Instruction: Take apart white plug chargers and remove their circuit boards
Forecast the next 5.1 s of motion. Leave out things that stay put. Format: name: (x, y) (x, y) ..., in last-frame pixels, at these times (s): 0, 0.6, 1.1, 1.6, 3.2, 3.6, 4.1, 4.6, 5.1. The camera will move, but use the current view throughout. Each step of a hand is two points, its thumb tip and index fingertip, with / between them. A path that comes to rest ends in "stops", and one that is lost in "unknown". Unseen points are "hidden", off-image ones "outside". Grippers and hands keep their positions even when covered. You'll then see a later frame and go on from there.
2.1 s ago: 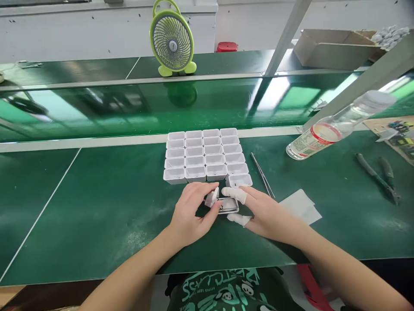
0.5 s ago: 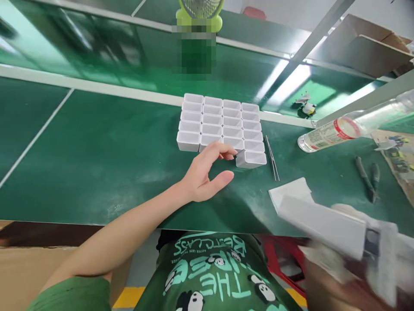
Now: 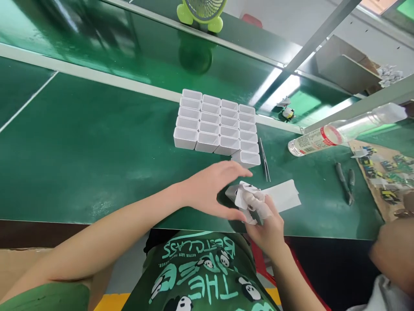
white plug charger: (242, 196) (240, 199) (247, 191) (300, 88) (268, 47) stops
metal tweezers: (264, 159) (264, 159) (264, 159) (264, 159) hidden (270, 150) (268, 154) (287, 134) (290, 141)
left hand: (246, 222)/(256, 178) (236, 202)/(255, 184) (231, 188)/(249, 173) (222, 162)/(229, 144) (229, 172)/(227, 154) (223, 165)/(231, 151) stops
right hand: (245, 210)/(247, 194) (247, 196)/(236, 187) (257, 187)/(244, 185) (281, 89)/(285, 86) unknown

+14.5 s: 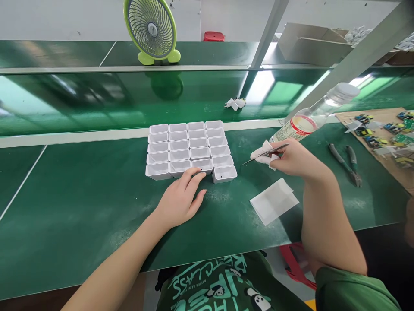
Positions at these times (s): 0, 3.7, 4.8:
metal tweezers: (264, 155) (246, 166) (249, 163)
circuit board with white plug cap: (235, 105) (133, 111) (236, 199)
left hand: (202, 191)/(206, 176) (125, 112)/(119, 116) (234, 204)/(227, 197)
right hand: (264, 161)/(252, 157) (256, 163)/(241, 160) (267, 244)/(247, 224)

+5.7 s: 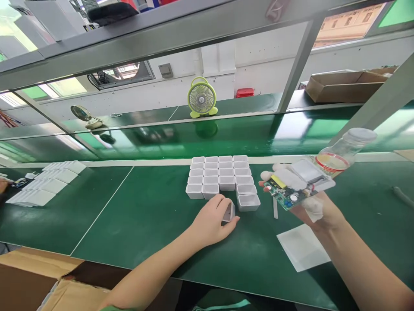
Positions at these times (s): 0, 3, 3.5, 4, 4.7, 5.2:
circuit board with white plug cap: (294, 183) hidden hidden (260, 221) (260, 233) (241, 227)
white plastic charger shell: (228, 213) (251, 239) (251, 238) (250, 238) (249, 241) (241, 228)
left hand: (237, 219)/(234, 205) (247, 243)/(239, 204) (247, 243)/(239, 204) (247, 241)/(239, 203) (243, 251)/(238, 204) (247, 247)/(242, 214)

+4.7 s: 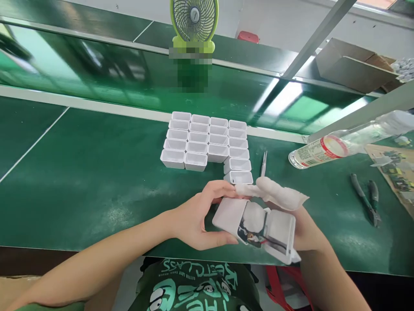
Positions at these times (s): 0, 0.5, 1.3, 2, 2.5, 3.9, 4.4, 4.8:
circuit board with white plug cap: (265, 230) (232, 211) (225, 198) (221, 196) (226, 192) (221, 188) (217, 196) (221, 194)
white plastic charger shell: (230, 217) (224, 202) (233, 197) (226, 197) (232, 196) (218, 195) (214, 202) (215, 202)
left hand: (234, 244)/(240, 190) (237, 235)/(241, 202) (237, 229)/(232, 197) (217, 201)/(228, 190) (213, 201)/(232, 199) (228, 211)/(221, 174) (198, 189)/(202, 169) (208, 194)/(215, 177)
right hand: (262, 240)/(265, 181) (235, 210)/(228, 183) (233, 204)/(230, 181) (232, 203)/(225, 197) (228, 206)/(228, 186) (230, 204)/(217, 195) (230, 212)/(214, 205) unknown

